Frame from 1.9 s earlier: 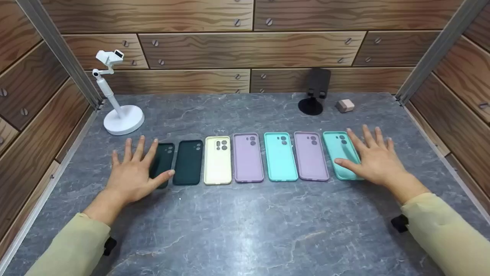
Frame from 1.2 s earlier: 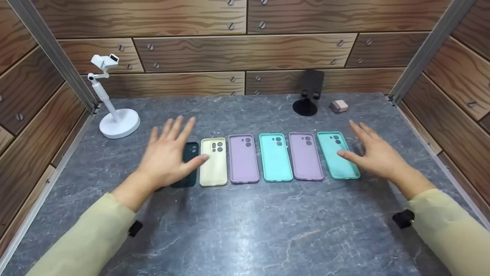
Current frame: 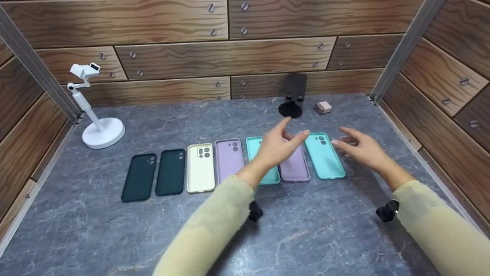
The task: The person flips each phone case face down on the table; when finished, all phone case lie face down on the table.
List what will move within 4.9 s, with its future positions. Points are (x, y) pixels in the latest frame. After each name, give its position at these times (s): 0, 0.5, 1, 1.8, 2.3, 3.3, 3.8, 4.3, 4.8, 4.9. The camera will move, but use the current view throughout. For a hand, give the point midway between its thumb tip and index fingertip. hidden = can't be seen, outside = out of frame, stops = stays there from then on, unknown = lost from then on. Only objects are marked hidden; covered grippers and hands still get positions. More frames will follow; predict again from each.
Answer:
left hand: (304, 128) (318, 144) (321, 154) (319, 159) (318, 157) (323, 156) (325, 154) stops
right hand: (340, 138) (338, 143) (334, 150) (333, 152) (333, 152) (334, 153) (335, 153) (337, 155) (333, 150) (332, 149)

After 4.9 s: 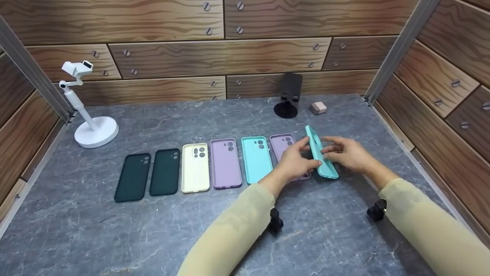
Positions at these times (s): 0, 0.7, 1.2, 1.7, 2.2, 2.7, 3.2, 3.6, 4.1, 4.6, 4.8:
right hand: (327, 149) (326, 143) (324, 145) (323, 146) (323, 146) (327, 144) (332, 138) (336, 139) (339, 142) (338, 145) (337, 147)

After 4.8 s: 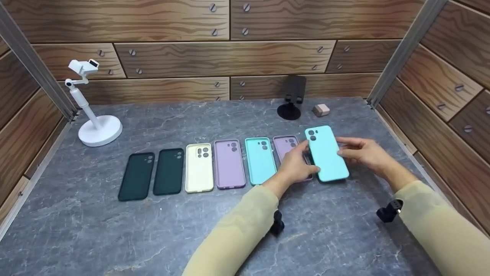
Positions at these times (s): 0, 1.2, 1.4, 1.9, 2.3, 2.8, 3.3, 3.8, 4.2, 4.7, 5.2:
right hand: (340, 149) (336, 154) (336, 155) (335, 158) (335, 158) (330, 152) (313, 153) (308, 158) (307, 160) stops

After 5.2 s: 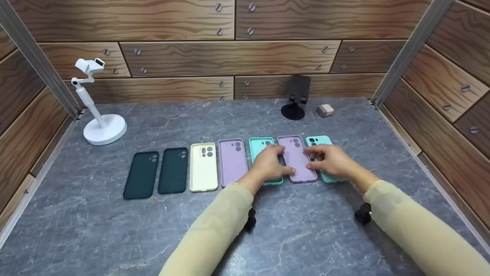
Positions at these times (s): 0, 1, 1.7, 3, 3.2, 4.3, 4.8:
left hand: (295, 161) (293, 162) (293, 159) (300, 155) (298, 155) (301, 156) (305, 154)
right hand: (310, 161) (311, 162) (311, 162) (311, 162) (311, 162) (308, 151) (306, 149)

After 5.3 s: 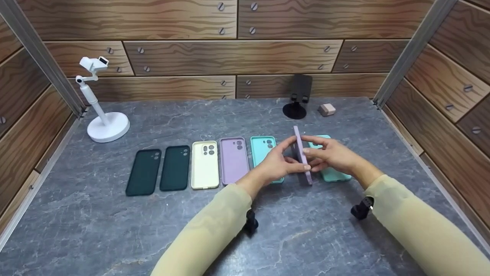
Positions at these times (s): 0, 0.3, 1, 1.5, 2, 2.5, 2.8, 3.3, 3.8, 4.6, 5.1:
left hand: (308, 154) (310, 154) (311, 155) (311, 155) (304, 151) (297, 151) (294, 150) (294, 154) (295, 157) (295, 159) (288, 149)
right hand: (307, 148) (307, 148) (308, 148) (308, 146) (312, 141) (315, 142) (316, 144) (315, 151) (314, 153) (313, 157) (312, 152)

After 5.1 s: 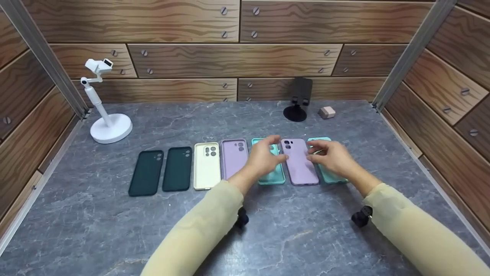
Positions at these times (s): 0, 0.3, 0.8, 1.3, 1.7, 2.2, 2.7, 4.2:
left hand: (289, 150) (273, 147) (261, 153) (263, 158) (265, 159) (265, 160) (264, 160) (265, 156)
right hand: (312, 154) (301, 154) (285, 157) (284, 159) (283, 160) stops

